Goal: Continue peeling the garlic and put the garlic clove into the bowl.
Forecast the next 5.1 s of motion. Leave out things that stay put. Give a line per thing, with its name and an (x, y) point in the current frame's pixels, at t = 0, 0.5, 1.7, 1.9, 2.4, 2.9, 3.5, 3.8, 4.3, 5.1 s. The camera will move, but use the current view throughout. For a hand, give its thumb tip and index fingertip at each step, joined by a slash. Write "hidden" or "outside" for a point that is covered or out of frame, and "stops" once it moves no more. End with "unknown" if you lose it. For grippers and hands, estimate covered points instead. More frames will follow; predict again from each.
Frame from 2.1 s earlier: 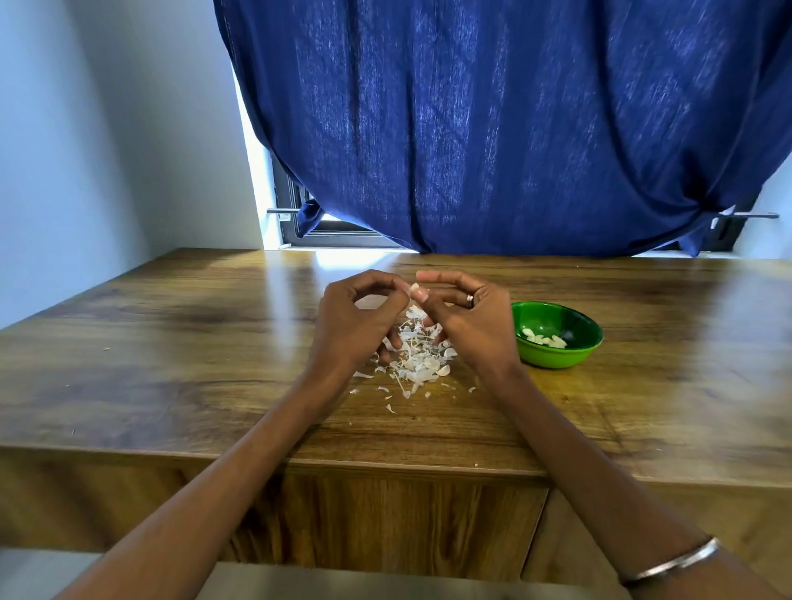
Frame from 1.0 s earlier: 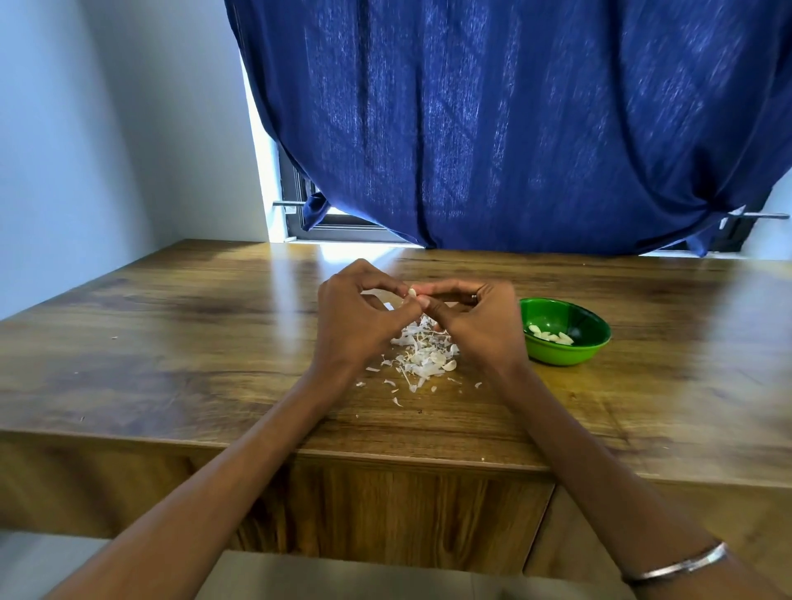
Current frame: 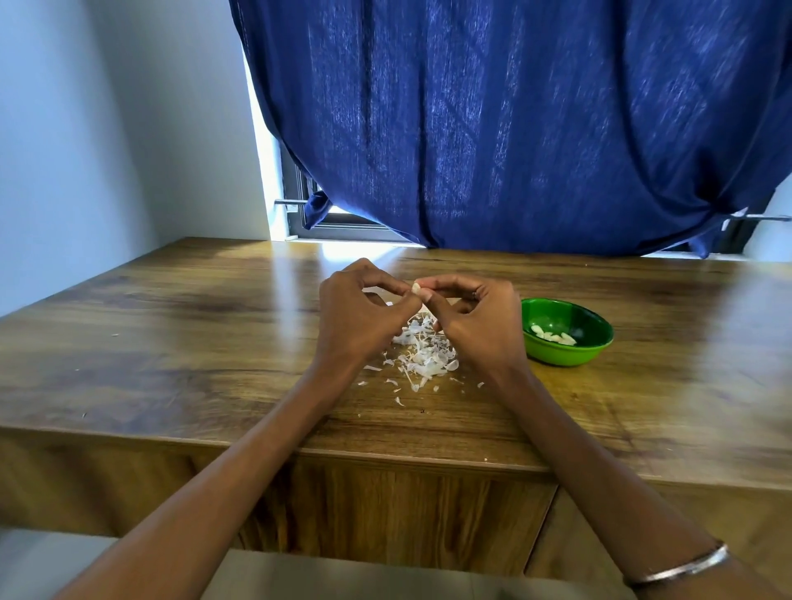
left hand: (417, 289)/(407, 292) (420, 282)/(410, 283) (420, 290)/(420, 288) (426, 295)/(417, 289) (411, 301)/(415, 291) (418, 291)/(420, 291) (414, 284)/(420, 280) (415, 286)/(421, 285) (416, 286)/(422, 287) (413, 287)/(415, 290)

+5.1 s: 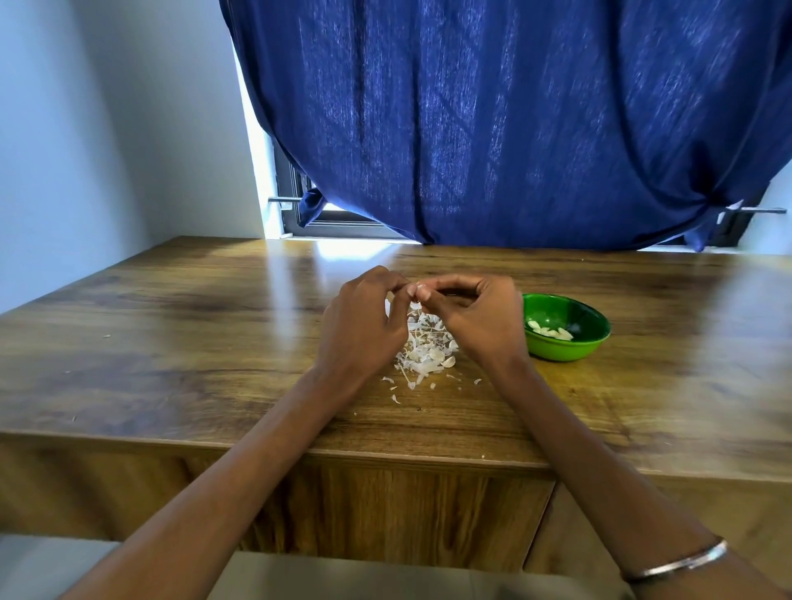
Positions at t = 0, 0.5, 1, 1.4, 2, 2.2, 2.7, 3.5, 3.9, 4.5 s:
left hand: (409, 283)/(411, 287) (405, 283)/(411, 298) (409, 279)/(404, 278) (410, 282)/(412, 279) (412, 285)/(412, 283) (412, 293)/(410, 283) (401, 287)/(404, 280) (407, 288)/(394, 275) (403, 296)/(396, 282) (401, 287)/(401, 282)

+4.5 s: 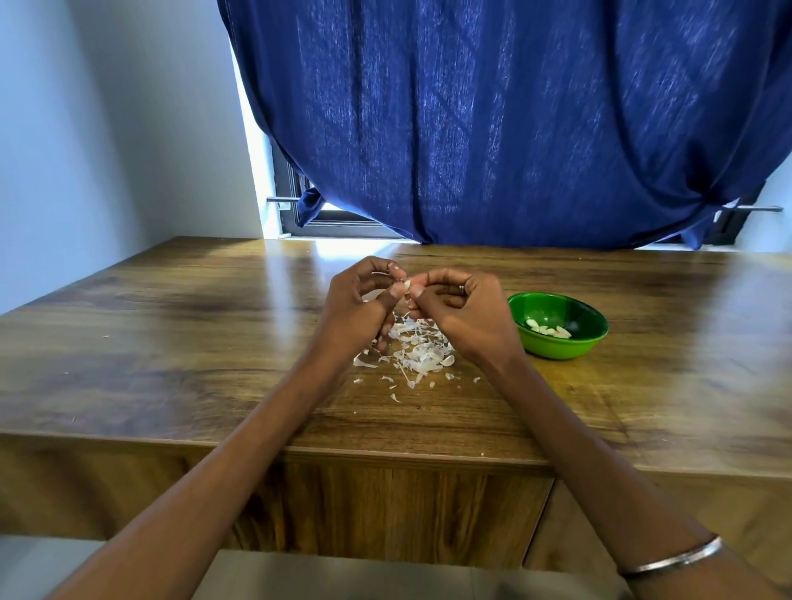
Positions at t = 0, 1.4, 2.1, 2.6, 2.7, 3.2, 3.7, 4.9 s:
left hand: (401, 286)/(401, 281) (414, 289)/(401, 289) (402, 286)/(399, 289) (384, 294)/(396, 286) (387, 290)/(399, 285) (399, 284)/(403, 278) (412, 281)/(407, 279) (425, 289)/(414, 290)
right hand: (413, 294)/(410, 288) (420, 301)/(418, 301) (423, 300)/(414, 284) (407, 296)/(407, 294) (412, 298)/(407, 293) (416, 291)/(415, 283) (418, 291)/(424, 286) (421, 283)/(422, 273)

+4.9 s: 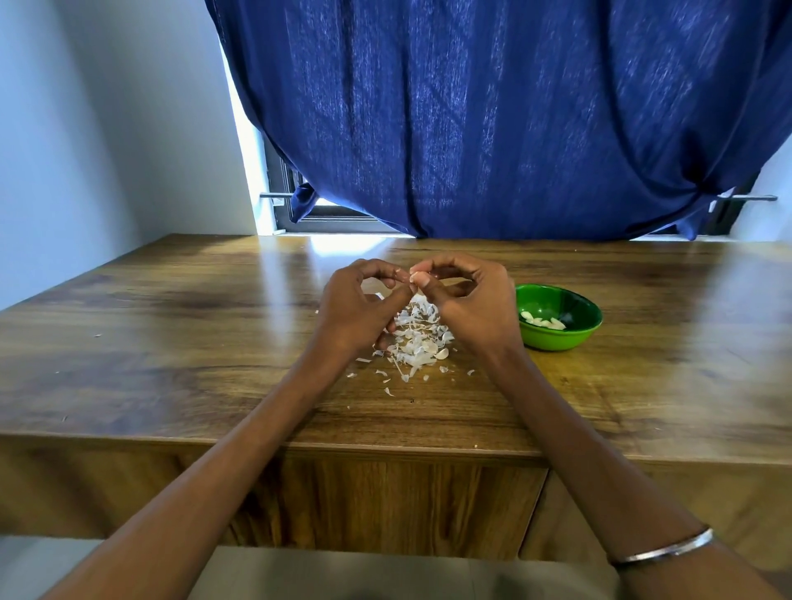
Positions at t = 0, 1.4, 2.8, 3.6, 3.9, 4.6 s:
small garlic clove: (412, 276) (471, 270) hidden hidden hidden hidden
small garlic clove: hidden hidden hidden (448, 333) (434, 314) (418, 305)
left hand: (418, 282)/(406, 283) (415, 271)/(405, 312) (349, 288)/(364, 271) (382, 281)/(389, 279) (436, 312)/(426, 279) (403, 301)/(412, 292)
right hand: (414, 276)/(414, 266) (466, 265)/(458, 256) (421, 316)/(404, 310) (450, 337)/(438, 328) (439, 311)/(424, 292) (422, 305)/(412, 297)

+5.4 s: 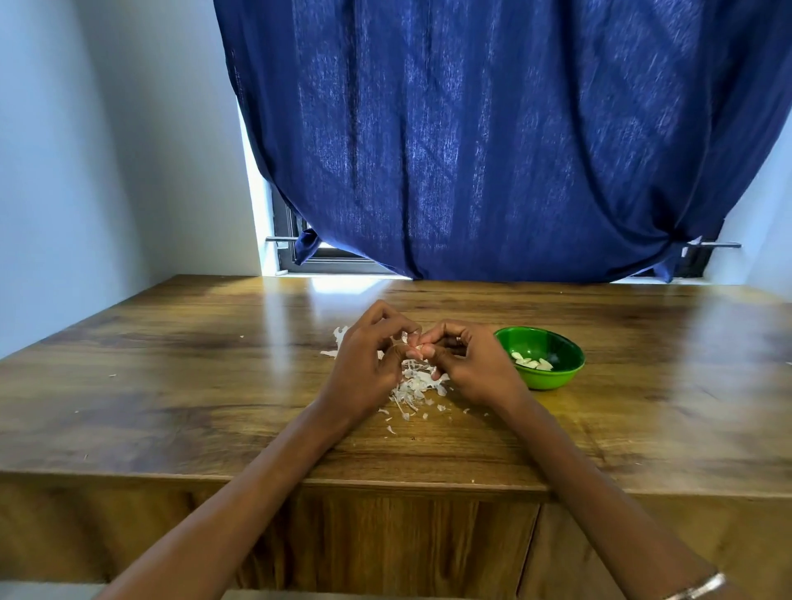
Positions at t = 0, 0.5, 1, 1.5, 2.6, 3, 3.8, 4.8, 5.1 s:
small garlic clove: (418, 349) (413, 332) (419, 332) (421, 333) (416, 342) (418, 345) (413, 332) (422, 330) (427, 327)
left hand: (403, 346)/(420, 339) (393, 327)/(405, 328) (399, 326)/(404, 322) (413, 332)/(398, 324) (405, 346)/(416, 324) (393, 350)/(414, 329) (391, 335)/(409, 306) (403, 330)/(404, 327) (407, 329)/(407, 324)
right hand: (418, 350)/(416, 350) (412, 342)/(412, 335) (415, 339)/(417, 325) (424, 336)/(424, 335) (422, 345)/(417, 342) (419, 351)/(416, 349) (416, 341)/(410, 325) (422, 336)/(417, 322) (424, 334)/(419, 321)

